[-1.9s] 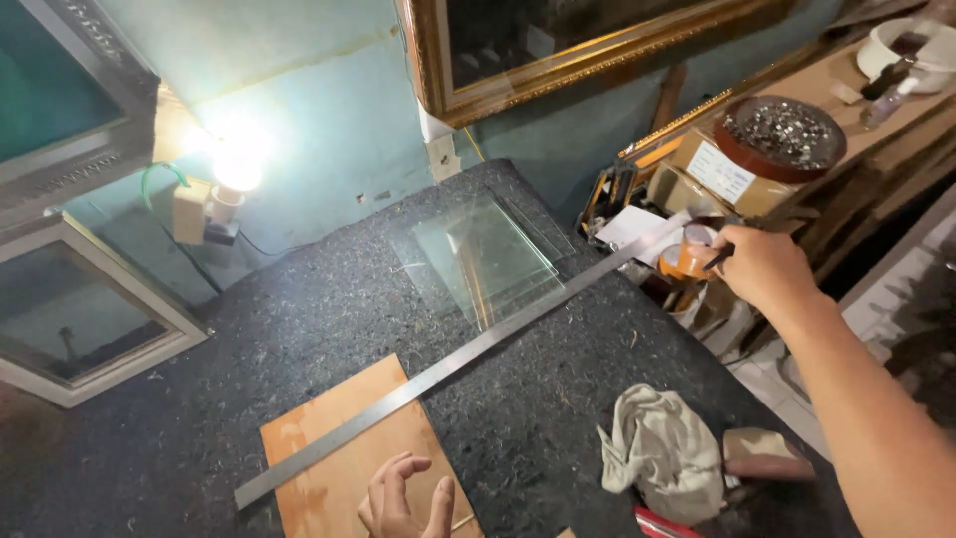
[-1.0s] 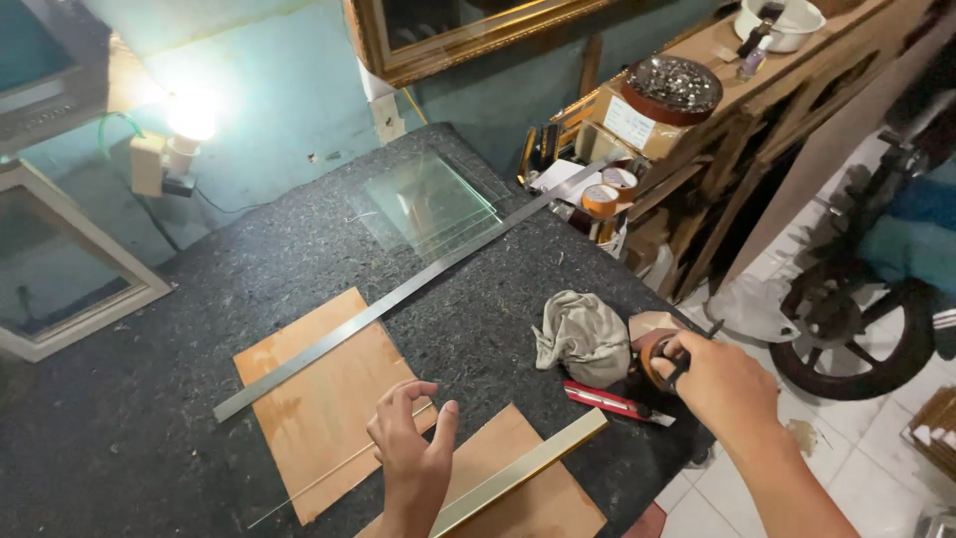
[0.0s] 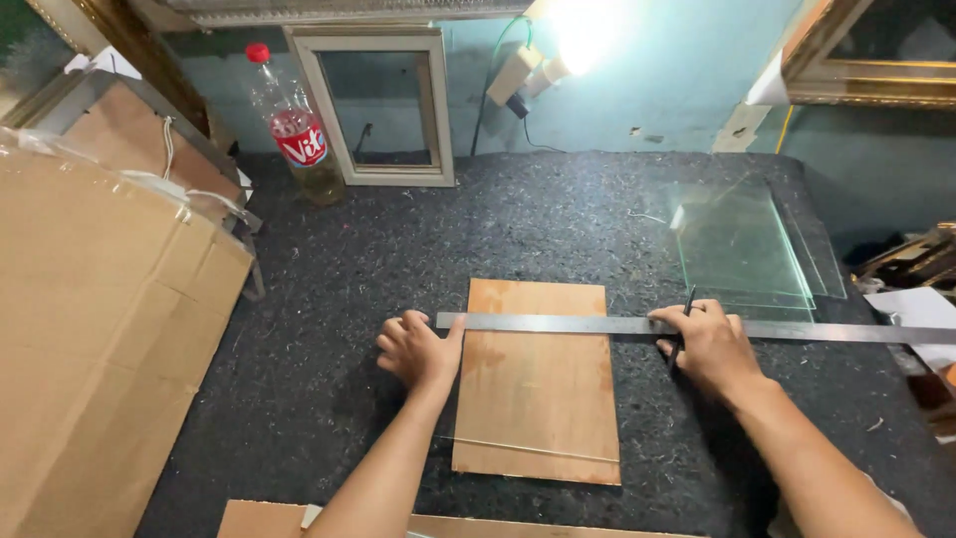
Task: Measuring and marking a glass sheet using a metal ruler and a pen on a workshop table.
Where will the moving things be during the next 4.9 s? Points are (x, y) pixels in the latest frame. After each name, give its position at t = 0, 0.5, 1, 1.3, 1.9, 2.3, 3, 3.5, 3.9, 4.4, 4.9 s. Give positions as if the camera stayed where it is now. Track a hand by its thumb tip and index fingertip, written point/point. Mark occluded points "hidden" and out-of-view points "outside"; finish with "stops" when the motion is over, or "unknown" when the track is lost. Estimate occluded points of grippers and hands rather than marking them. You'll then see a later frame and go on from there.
long steel ruler: (714, 327) (707, 327) (706, 345) (706, 344) (702, 344) (698, 351) (696, 353) (695, 354) (700, 355) (739, 375) (604, 491)
black pen: (681, 329) (692, 322) (688, 342) (688, 335) (654, 333) (664, 332) (624, 313) (623, 317) (638, 309) (712, 358) (621, 511)
left hand: (459, 325)/(423, 323) (463, 321)/(431, 328) (463, 321)/(430, 327) (463, 321)/(433, 326) (464, 323)/(433, 326) (464, 325)/(433, 326) (463, 327)/(430, 329) (463, 326)/(430, 329) (464, 325)/(430, 329) (460, 351)/(443, 341) (560, 527)/(542, 498)
right hand: (666, 348)/(659, 321) (669, 329)/(655, 315) (667, 350)/(656, 331) (654, 346)/(653, 328) (631, 315)/(626, 315) (644, 296)/(622, 292) (605, 308)/(606, 320) (604, 312)/(602, 321) (621, 300)/(614, 312) (687, 376)/(689, 358) (588, 522)/(577, 483)

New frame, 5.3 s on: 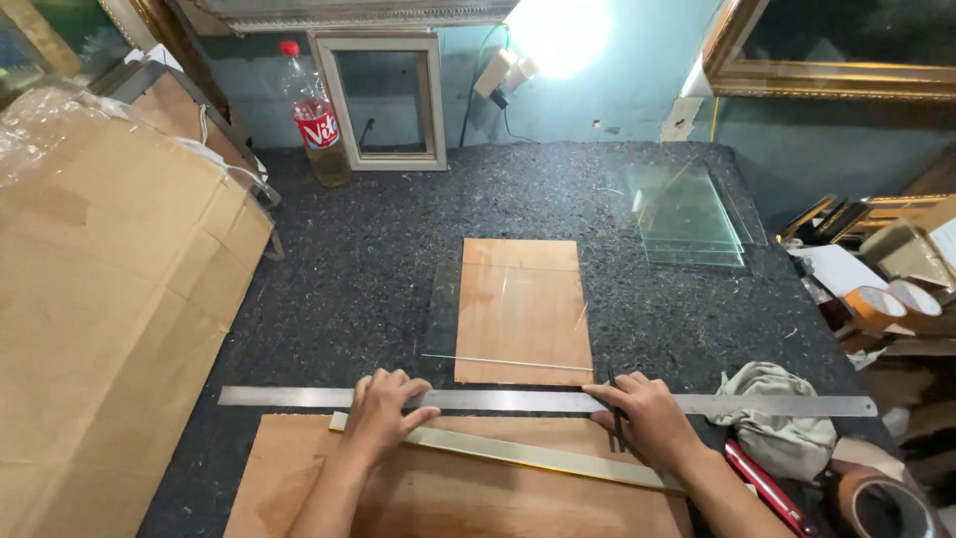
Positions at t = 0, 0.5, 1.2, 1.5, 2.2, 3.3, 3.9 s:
black pen: (617, 415) (598, 421) (618, 428) (612, 352) (565, 339) (606, 461) (545, 372)
clear glass sheet: (512, 312) (512, 312) (512, 312) (511, 312) (489, 305) stops
cream and gold frame moulding strip: (505, 451) (526, 456) (501, 461) (501, 461) (501, 461) (461, 392) (538, 307)
left hand: (436, 413)/(429, 393) (509, 495)/(515, 451) (465, 366)/(465, 353) (437, 331)/(418, 322) (414, 347)/(410, 328) (482, 415)/(497, 402) (514, 414)/(520, 391)
right hand: (593, 415)/(586, 389) (589, 405)/(573, 407) (597, 415)/(591, 405) (594, 342)/(593, 320) (554, 343)/(550, 323) (583, 474)/(567, 445) (537, 387)/(556, 335)

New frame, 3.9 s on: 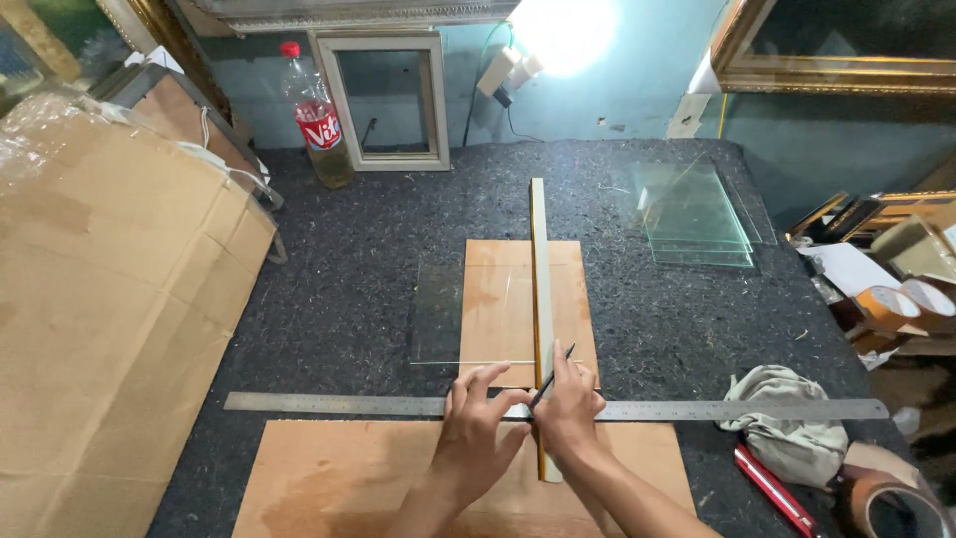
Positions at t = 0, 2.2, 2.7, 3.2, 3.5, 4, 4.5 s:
black pen: (551, 378) hidden hidden hidden hidden hidden (714, 393)
plastic bottle with red label: (317, 121) (299, 103) (313, 117) (472, 285) (544, 388) (519, 451) (573, 445)
red bottle cap: (290, 49) (273, 42) (297, 61) (454, 181) (603, 318) (636, 399) (666, 468)
left hand: (521, 425)/(527, 402) (316, 90)/(267, 82) (322, 108)/(284, 87) (473, 251)/(445, 208) (587, 377)/(562, 325) (598, 445)/(596, 389) (650, 420)/(635, 367)

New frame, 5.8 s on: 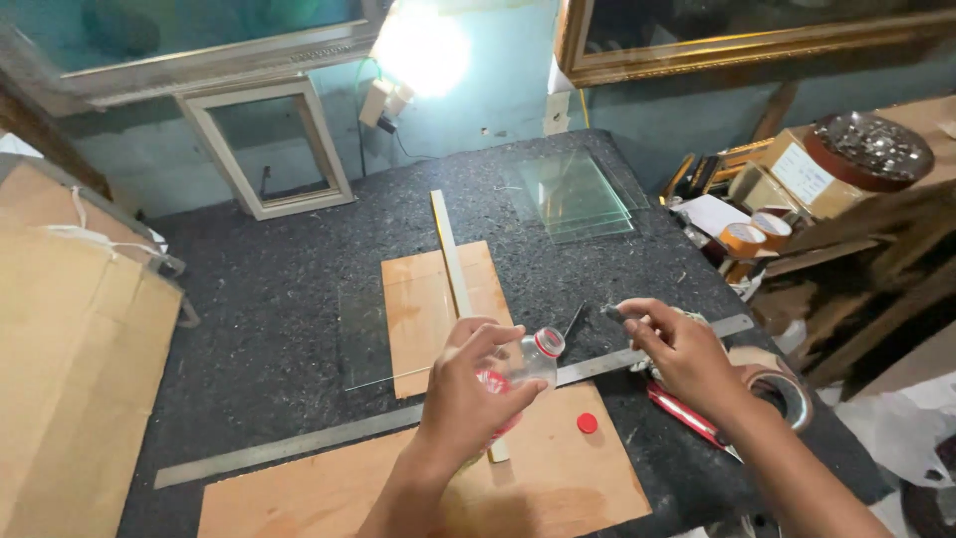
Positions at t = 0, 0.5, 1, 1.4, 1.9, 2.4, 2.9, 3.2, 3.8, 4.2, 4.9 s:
plastic bottle with red label: (490, 396) (405, 390) (394, 396) (386, 391) (400, 388) (381, 396) (367, 418) (368, 418) (412, 396) (421, 417) (357, 462)
red bottle cap: (587, 423) (587, 423) (587, 423) (587, 423) (587, 423) (587, 423) (588, 422) (589, 422) (590, 422) (533, 355) (289, 404)
slim dark glass cutter: (627, 323) (538, 326) (530, 355) (539, 347) (555, 355) (541, 321) (522, 345) (511, 352) (511, 364) stops
left hand: (543, 385)/(525, 339) (481, 380)/(480, 333) (467, 392)/(479, 356) (459, 392)/(474, 359) (474, 390)/(487, 358) (450, 378)/(442, 334) (423, 395)/(401, 356) (423, 395)/(402, 354) (464, 384)/(444, 340) (476, 411)/(465, 360) (431, 435)/(424, 384)
right hand: (629, 324)/(618, 316) (559, 334)/(532, 337) (536, 352)/(537, 357) (544, 342)/(531, 343) (557, 353)/(557, 361) (587, 324)/(591, 326) (542, 356)/(542, 358) (524, 380)/(525, 361) (585, 430)/(586, 414) (539, 375)/(530, 336) (441, 376)/(463, 369)

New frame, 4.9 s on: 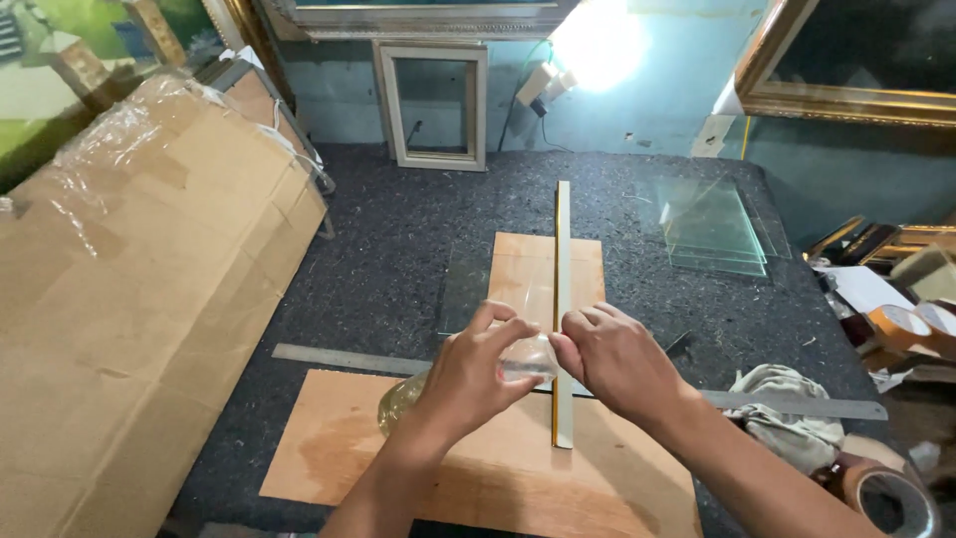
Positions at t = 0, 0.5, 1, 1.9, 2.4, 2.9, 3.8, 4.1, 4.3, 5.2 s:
clear glass sheet: (515, 296) (515, 296) (515, 296) (515, 296) (515, 296) (515, 290) (473, 283) (470, 278) (466, 275) (497, 290)
cream and gold frame moulding strip: (563, 299) (563, 299) (563, 299) (568, 287) (559, 289) (553, 292) (515, 282) (511, 280) (510, 282) (541, 287)
plastic bottle with red label: (463, 384) (319, 350) (189, 383) hidden hidden hidden hidden hidden hidden (226, 365)
red bottle cap: (435, 311) (274, 283) (133, 329) hidden hidden hidden hidden hidden hidden hidden
left hand: (532, 386)/(539, 339) (306, 313)/(258, 297) (190, 335)/(91, 341) (566, 312)/(562, 282) (564, 313)/(563, 277) (558, 311)/(553, 271) (517, 304)/(511, 264) (510, 302)/(509, 262) (506, 293)/(501, 254) (533, 302)/(524, 269)
right hand: (552, 340)/(570, 342) (555, 302)/(579, 355) (597, 321)/(607, 375) (558, 404)/(575, 365) (556, 408)/(565, 366) (587, 370)/(601, 349) (552, 316)/(561, 304) (500, 353)/(510, 339) (554, 323)/(570, 311) (547, 346)/(555, 333)

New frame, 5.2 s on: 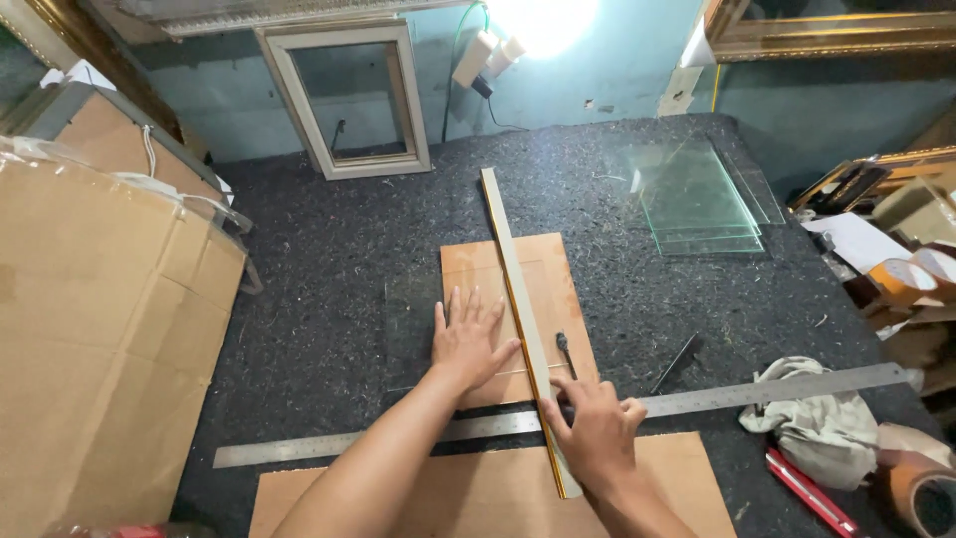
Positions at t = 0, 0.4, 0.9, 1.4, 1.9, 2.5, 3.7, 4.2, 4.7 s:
left hand: (519, 338)/(502, 295) (529, 335)/(508, 289) (531, 335)/(520, 286) stops
right hand: (546, 397)/(552, 375) (526, 448)/(546, 387) (528, 440)/(541, 387) stops

